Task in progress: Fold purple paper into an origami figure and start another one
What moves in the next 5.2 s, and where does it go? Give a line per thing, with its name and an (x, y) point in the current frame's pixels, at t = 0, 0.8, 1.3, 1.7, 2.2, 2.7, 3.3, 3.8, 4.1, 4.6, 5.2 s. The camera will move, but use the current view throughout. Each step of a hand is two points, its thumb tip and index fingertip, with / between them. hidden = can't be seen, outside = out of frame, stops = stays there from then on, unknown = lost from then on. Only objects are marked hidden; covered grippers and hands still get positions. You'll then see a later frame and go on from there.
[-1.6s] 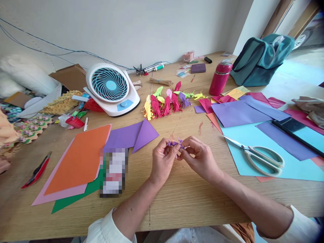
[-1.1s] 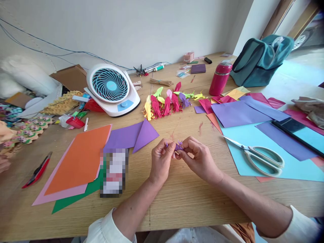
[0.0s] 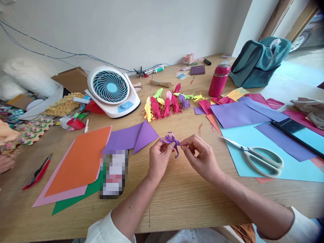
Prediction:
small purple origami figure: (171, 140) (177, 147) (177, 149) (177, 150) (176, 151) (177, 151) (178, 151) (177, 152) (176, 149) (176, 145) (174, 141)
left hand: (176, 142)/(174, 143) (178, 146)/(178, 149) (179, 147)/(179, 151) (180, 150)/(182, 153) (179, 151)/(182, 155) (181, 151)/(183, 154) (180, 147)/(182, 150) (179, 146)/(177, 153) (175, 143)/(176, 149) (173, 142)/(176, 139) (177, 144)/(179, 141)
right hand: (183, 147)/(180, 146) (178, 150)/(181, 149) (179, 147)/(179, 146) (181, 144)/(182, 148) (180, 148)/(181, 147) (181, 148)/(182, 144) (187, 138)/(184, 139) (182, 143)/(181, 145) (176, 153)/(178, 150) (179, 147)/(181, 145) (182, 148)/(179, 148)

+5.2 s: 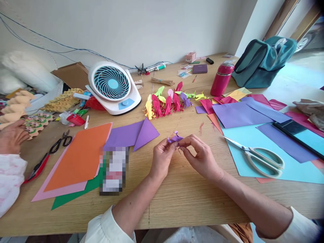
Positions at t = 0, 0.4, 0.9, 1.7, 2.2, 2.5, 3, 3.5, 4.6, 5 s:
left hand: (179, 142)/(180, 140) (179, 142)/(173, 135) (181, 143)/(181, 147) (181, 143)/(180, 146) (179, 142)/(177, 143) (180, 144)/(178, 145) (178, 144)/(176, 141) (179, 145)/(177, 140) (169, 145)/(172, 146) (171, 145)/(173, 147)
right hand: (183, 147)/(180, 147) (181, 142)/(182, 146) (182, 142)/(183, 145) (183, 140)/(184, 146) (183, 139)/(182, 143) (182, 142)/(182, 142) (181, 142)/(183, 138) (181, 140)/(183, 135) (182, 141)/(182, 137) (183, 142)/(182, 138)

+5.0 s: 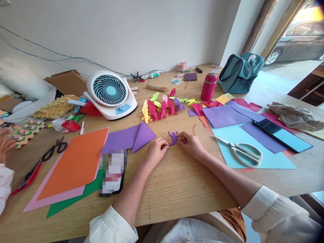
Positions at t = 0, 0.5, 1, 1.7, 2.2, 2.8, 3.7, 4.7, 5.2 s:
small purple origami figure: (173, 138) (176, 133) (177, 133) (177, 132) (177, 132) (174, 135) (174, 136) (168, 136) (169, 137)
left hand: (167, 145)/(169, 147) (168, 138)/(171, 142) (170, 143)/(170, 142) (174, 142)/(172, 142) (174, 142)/(172, 142) (176, 145)/(173, 145) (170, 146)/(171, 136) (172, 141)/(172, 142) (173, 143)/(171, 142)
right hand: (178, 142)/(177, 138) (178, 137)/(179, 135) (179, 136)/(180, 135) (179, 137)/(179, 134) (179, 137)/(180, 134) (179, 137)/(179, 134) (177, 139)/(178, 136) (178, 135)/(175, 138) (175, 145)/(176, 144)

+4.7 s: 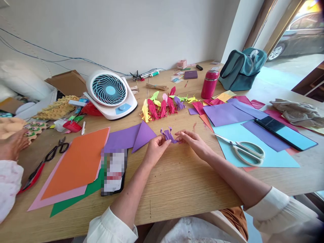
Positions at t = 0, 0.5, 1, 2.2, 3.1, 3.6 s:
small purple origami figure: (168, 136) (169, 137) (166, 136) (166, 124) (166, 121) (165, 122)
left hand: (172, 141)/(172, 141) (173, 142)/(171, 142) (172, 141)/(168, 140) (164, 127)/(160, 120) (160, 135)/(161, 129) (159, 135)/(161, 130)
right hand: (178, 135)/(175, 137) (174, 144)/(176, 143) (175, 143)/(175, 142) (171, 125)/(174, 129) (166, 125)/(168, 120) (167, 124)/(165, 117)

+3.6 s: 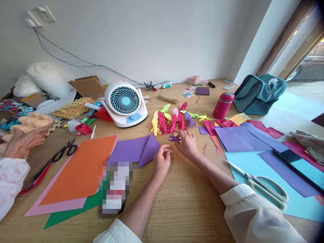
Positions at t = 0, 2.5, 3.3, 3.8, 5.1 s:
folded purple paper sheet: (149, 149) (162, 145) (194, 176) (193, 175) (189, 181)
left hand: (168, 152)/(170, 147) (159, 147)/(158, 148) (195, 178)/(191, 177) (185, 166)/(181, 166) (183, 159)/(185, 157)
right hand: (177, 140)/(176, 133) (227, 143)/(219, 137) (197, 170)/(197, 171) (203, 158)/(195, 162) (194, 181)/(186, 171)

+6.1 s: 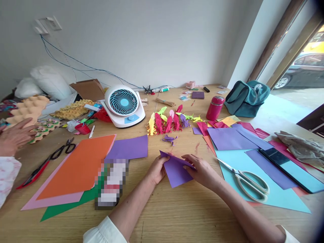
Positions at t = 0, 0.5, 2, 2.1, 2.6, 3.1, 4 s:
folded purple paper sheet: (177, 169) (178, 167) (179, 160) (180, 160) (179, 160) (180, 159) (176, 159)
right hand: (186, 166)/(181, 160) (188, 167)/(186, 165) (188, 161)/(194, 166) (188, 161)/(195, 166) (187, 161)/(193, 167) (186, 162)/(196, 167) (182, 162)/(192, 167)

